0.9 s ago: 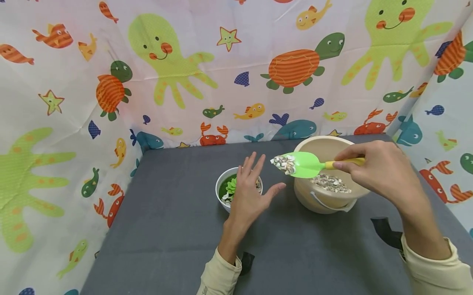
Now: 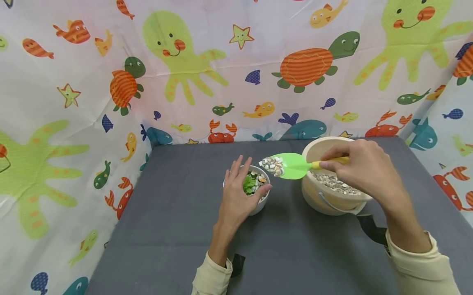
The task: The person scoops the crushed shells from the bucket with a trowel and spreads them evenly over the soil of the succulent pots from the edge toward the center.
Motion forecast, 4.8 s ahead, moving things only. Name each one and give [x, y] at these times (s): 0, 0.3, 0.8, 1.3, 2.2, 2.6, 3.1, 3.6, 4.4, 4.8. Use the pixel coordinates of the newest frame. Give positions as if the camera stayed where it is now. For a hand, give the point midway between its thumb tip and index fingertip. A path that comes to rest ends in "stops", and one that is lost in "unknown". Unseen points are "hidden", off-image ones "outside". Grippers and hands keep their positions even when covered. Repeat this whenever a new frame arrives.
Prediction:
green trowel with yellow handle: [302, 166] [299, 167] [290, 168] [277, 172] [251, 181] [243, 179] [251, 166] [312, 134] [352, 164] [346, 168]
right hand: [320, 162] [316, 165] [308, 165] [294, 168] [263, 176] [257, 172] [270, 164] [335, 132] [367, 164] [359, 172]

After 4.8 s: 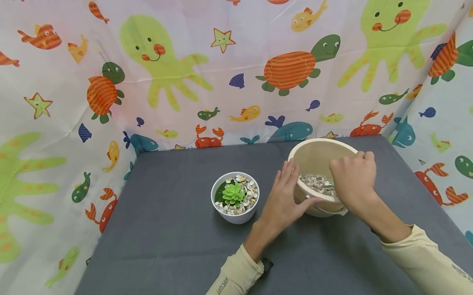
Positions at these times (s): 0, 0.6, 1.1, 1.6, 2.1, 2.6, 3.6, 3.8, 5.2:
green trowel with yellow handle: [331, 169] [323, 175] [329, 177] [338, 173] [347, 172] [347, 172] [332, 174] [327, 174] [298, 175]
left hand: [311, 182] [310, 182] [310, 182] [307, 180] [307, 181] [304, 180] [284, 173] [282, 173] [254, 174]
right hand: [343, 173] [336, 172] [344, 174] [357, 172] [369, 171] [369, 170] [354, 171] [350, 171] [317, 170]

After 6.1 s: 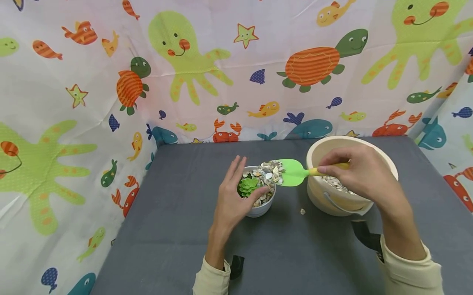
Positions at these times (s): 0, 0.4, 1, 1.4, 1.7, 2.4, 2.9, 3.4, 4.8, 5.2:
green trowel with yellow handle: [299, 173] [285, 177] [265, 181] [254, 181] [250, 176] [265, 166] [351, 150] [355, 176] [361, 170] [370, 167]
left hand: [257, 172] [249, 181] [245, 188] [248, 190] [248, 191] [249, 197] [246, 194] [310, 176] [325, 182] [323, 182]
right hand: [319, 169] [302, 173] [277, 177] [268, 178] [266, 175] [281, 163] [370, 149] [365, 170] [383, 170] [394, 167]

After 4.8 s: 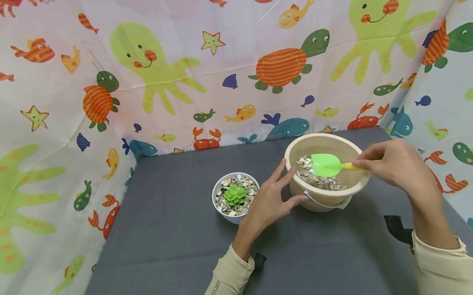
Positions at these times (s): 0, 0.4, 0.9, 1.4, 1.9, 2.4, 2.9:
green trowel with yellow handle: [335, 166] [342, 162] [332, 163] [315, 165] [295, 170] [276, 172] [256, 176]
left hand: [302, 181] [300, 181] [281, 176] [267, 175] [252, 177] [239, 182] [229, 190]
right hand: [355, 163] [363, 160] [355, 159] [337, 159] [315, 163] [295, 165] [269, 168]

